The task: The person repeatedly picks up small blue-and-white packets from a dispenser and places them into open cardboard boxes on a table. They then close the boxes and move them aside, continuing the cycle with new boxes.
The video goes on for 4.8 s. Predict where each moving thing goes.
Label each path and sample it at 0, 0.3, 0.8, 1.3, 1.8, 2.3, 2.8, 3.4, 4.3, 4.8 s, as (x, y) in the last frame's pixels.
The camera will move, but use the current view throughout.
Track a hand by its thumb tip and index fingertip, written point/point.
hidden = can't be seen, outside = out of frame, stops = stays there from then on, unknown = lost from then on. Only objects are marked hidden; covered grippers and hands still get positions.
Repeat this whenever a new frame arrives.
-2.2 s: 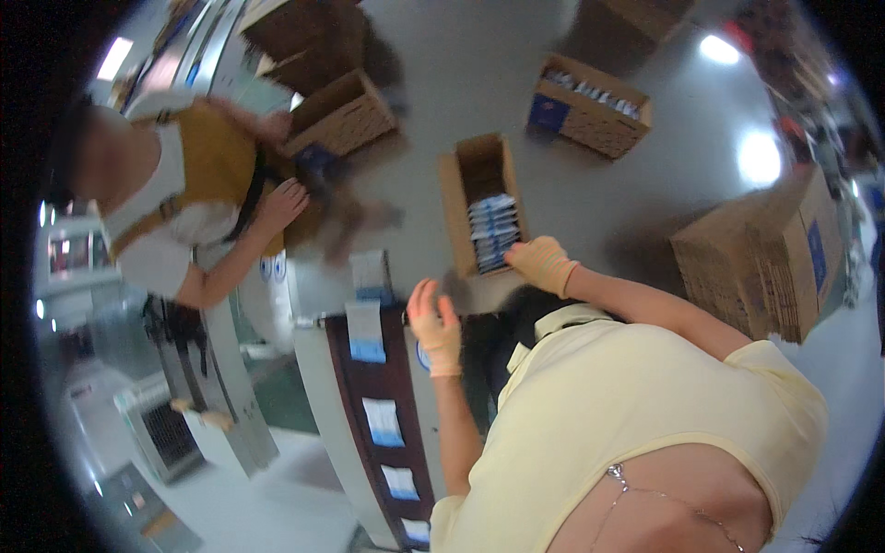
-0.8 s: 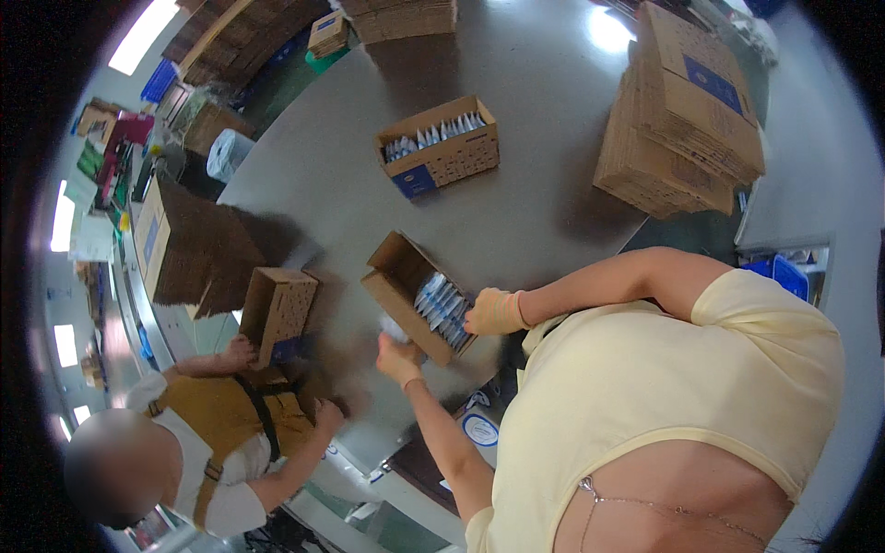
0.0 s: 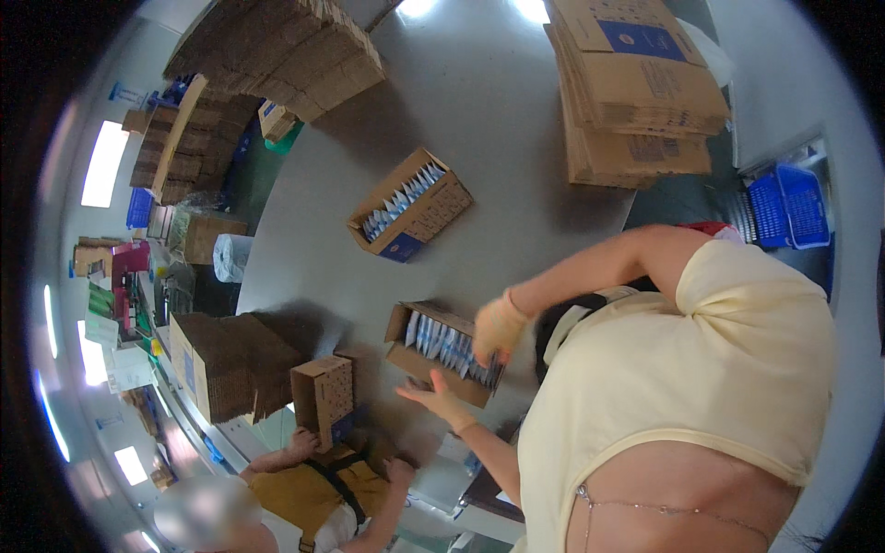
open cardboard box: (445, 351) (450, 347) (413, 292) (451, 57) (448, 34) stops
open cardboard box: (408, 206) (400, 223) (431, 235) (500, 55) (489, 42) stops
open cardboard box: (640, 55) (640, 55) (640, 55) (640, 55) (640, 55) (617, 33) (388, 225) (467, 343) (470, 319) (461, 347)
left hand: (435, 368)/(401, 379) (483, 376)/(468, 366) (450, 353)/(452, 341) (447, 355)/(458, 353) (475, 125)/(470, 122) (571, 55)/(532, 48) (377, 311)/(395, 281) (460, 372)/(446, 374) (469, 346)/(476, 344) (451, 368)/(453, 363)
right hand: (496, 351)/(482, 352) (433, 228)/(432, 223) (439, 269)/(447, 262) (443, 67)/(450, 58) (573, 49)/(587, 15) (659, 78)/(685, 57) (446, 287)/(428, 229) (522, 332)/(500, 331) (539, 316)/(534, 314) (529, 334)/(528, 331)

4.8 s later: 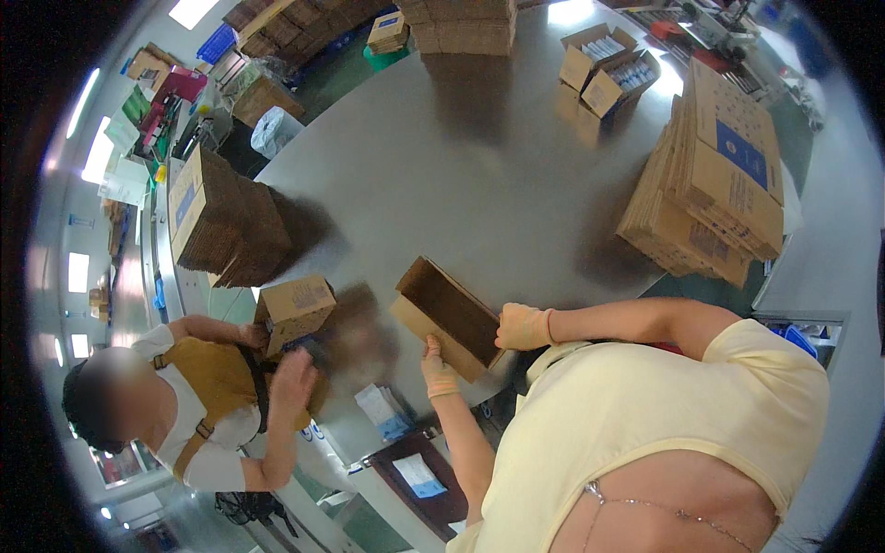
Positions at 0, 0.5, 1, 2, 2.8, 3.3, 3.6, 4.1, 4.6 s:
open cardboard box: (449, 318) (443, 307) (460, 291) (458, 286) (459, 292) (454, 295) stops
left hand: (430, 332)/(432, 328) (442, 320)/(419, 314) (474, 411)/(462, 400) (483, 409)/(477, 405) stops

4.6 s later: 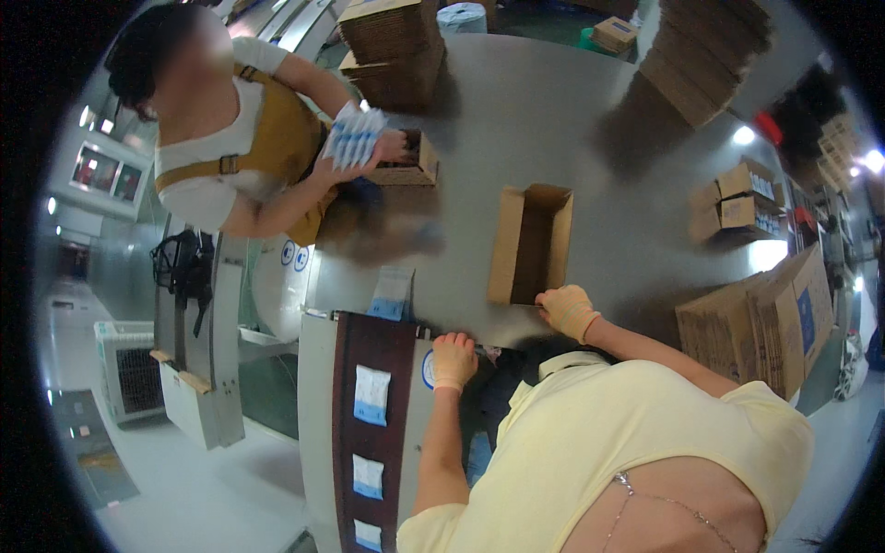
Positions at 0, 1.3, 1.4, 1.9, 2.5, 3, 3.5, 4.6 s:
open cardboard box: (532, 246) (519, 245) (516, 245) (503, 241) (498, 236) (495, 243) (515, 245) (523, 247)
bunch of blue-and-white packets: (391, 293) (383, 290) (390, 287) (449, 250) (498, 261) (503, 280) (519, 278) (519, 278)
bunch of blue-and-white packets: hidden hidden hidden hidden (399, 286) (399, 286) (399, 286) (444, 265)
left hand: (472, 352)/(469, 347) (370, 298)/(360, 300) (390, 292)/(376, 291) (449, 272)/(438, 248) (487, 272)/(485, 248) (507, 250)/(501, 244) (446, 326)/(443, 311) (429, 277)/(419, 261)
right hand: (542, 312)/(545, 306) (535, 312)/(535, 309) (535, 311)/(535, 308) (534, 307)/(530, 300) (512, 314)/(511, 312) (517, 315)/(515, 313) (539, 310)/(533, 306) (537, 312)/(533, 309)

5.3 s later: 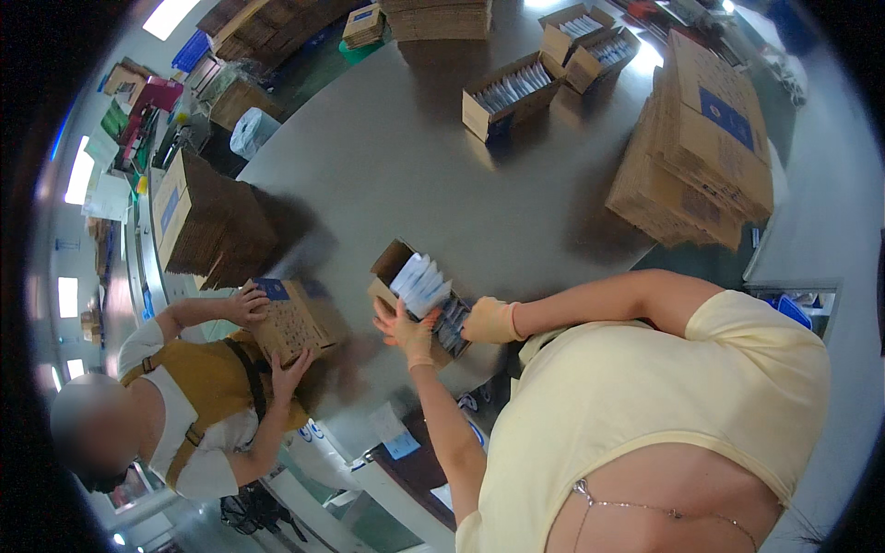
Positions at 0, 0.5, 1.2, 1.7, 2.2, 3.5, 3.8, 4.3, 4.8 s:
open cardboard box: (420, 301) (424, 294) (431, 281) (427, 291) (425, 296) (450, 273) (546, 156) (600, 82) (600, 82)
open cardboard box: (512, 97) (512, 97) (512, 97) (512, 97) (512, 97) (512, 97) (512, 97) (492, 89) (510, 89)
bunch of blue-and-white packets: (420, 283) (427, 277) (426, 302) (426, 302) (426, 302) hidden hidden hidden hidden
bunch of blue-and-white packets: hidden (380, 402) (380, 402) (380, 402) (379, 381) (438, 245) hidden hidden hidden
left hand: (430, 310)/(399, 290) (449, 274)/(406, 251) (434, 348)/(419, 339) (459, 502)/(449, 507) (397, 382)/(374, 376) (435, 264)/(410, 258) (478, 209)/(470, 198) (481, 228)/(476, 221) (690, 120)/(664, 90)
right hand: (484, 333)/(480, 331) (489, 328)/(482, 327) (487, 313)/(483, 312) (488, 317)/(482, 317) (489, 324)/(482, 323) (497, 329)/(495, 324) (537, 213)/(541, 212) (527, 137)/(538, 115) (740, 175)/(758, 191)

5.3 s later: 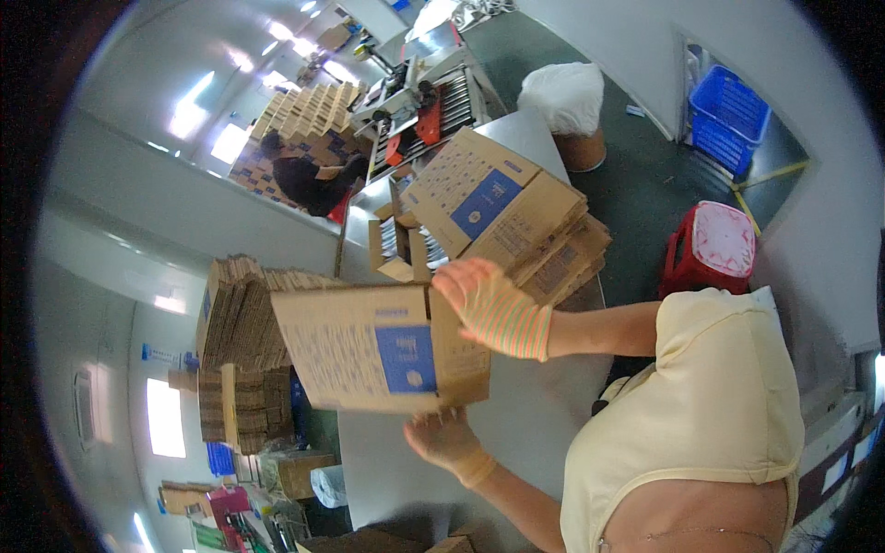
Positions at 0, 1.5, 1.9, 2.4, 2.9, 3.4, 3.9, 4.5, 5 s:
open cardboard box: (383, 347) (504, 457) (535, 470) (527, 475) stops
left hand: (410, 413)/(414, 387) (526, 470)/(530, 463) (537, 482)/(542, 487) (546, 474)/(535, 496) (576, 483)/(565, 489) (635, 492)/(620, 501) stops
right hand: (468, 329)/(447, 274) (565, 412)/(537, 417) (588, 432)/(586, 428) (584, 434)/(582, 433) (582, 438)/(578, 433) (580, 441)/(577, 438) stops

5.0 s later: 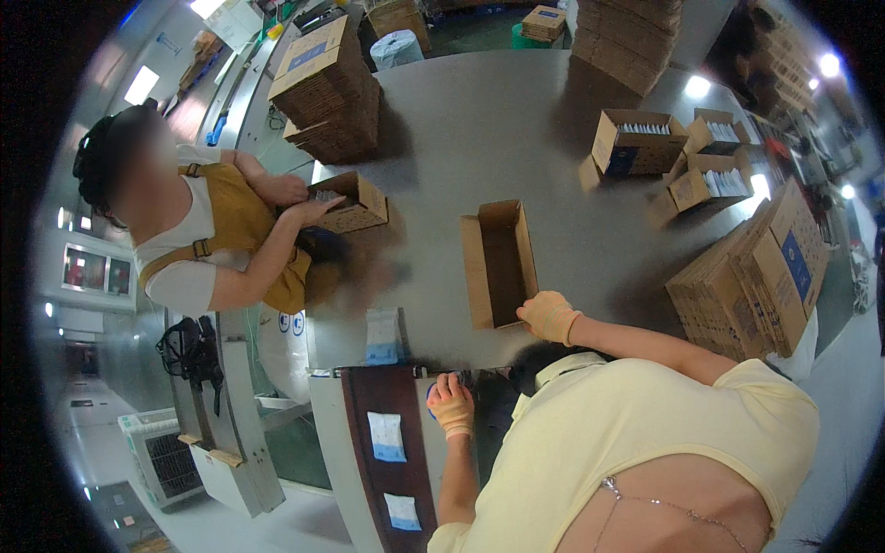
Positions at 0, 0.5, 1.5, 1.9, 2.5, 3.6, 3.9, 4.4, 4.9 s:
open cardboard box: (501, 264) (503, 264) (502, 263) (491, 272) (493, 268) (483, 271) (479, 272) (461, 265) (462, 254)
bunch of blue-and-white packets: hidden hidden hidden (383, 339) (383, 339) (366, 357) (387, 329) (405, 281) (476, 275)
left hand: (460, 387)/(454, 376) (461, 387)/(453, 375) (462, 387)/(454, 375) (462, 386)/(455, 374) (466, 382)/(456, 370) (352, 378)/(346, 378) (397, 338)/(380, 326) (422, 300)/(403, 282) (478, 300)/(452, 272)
right hand: (531, 325)/(530, 319) (530, 325)/(531, 318) (530, 325)/(532, 318) (532, 326)/(529, 322) (527, 323)/(530, 313) (519, 325)/(519, 321) (518, 328)/(518, 325) (510, 322)/(506, 319) (498, 325)/(495, 322)

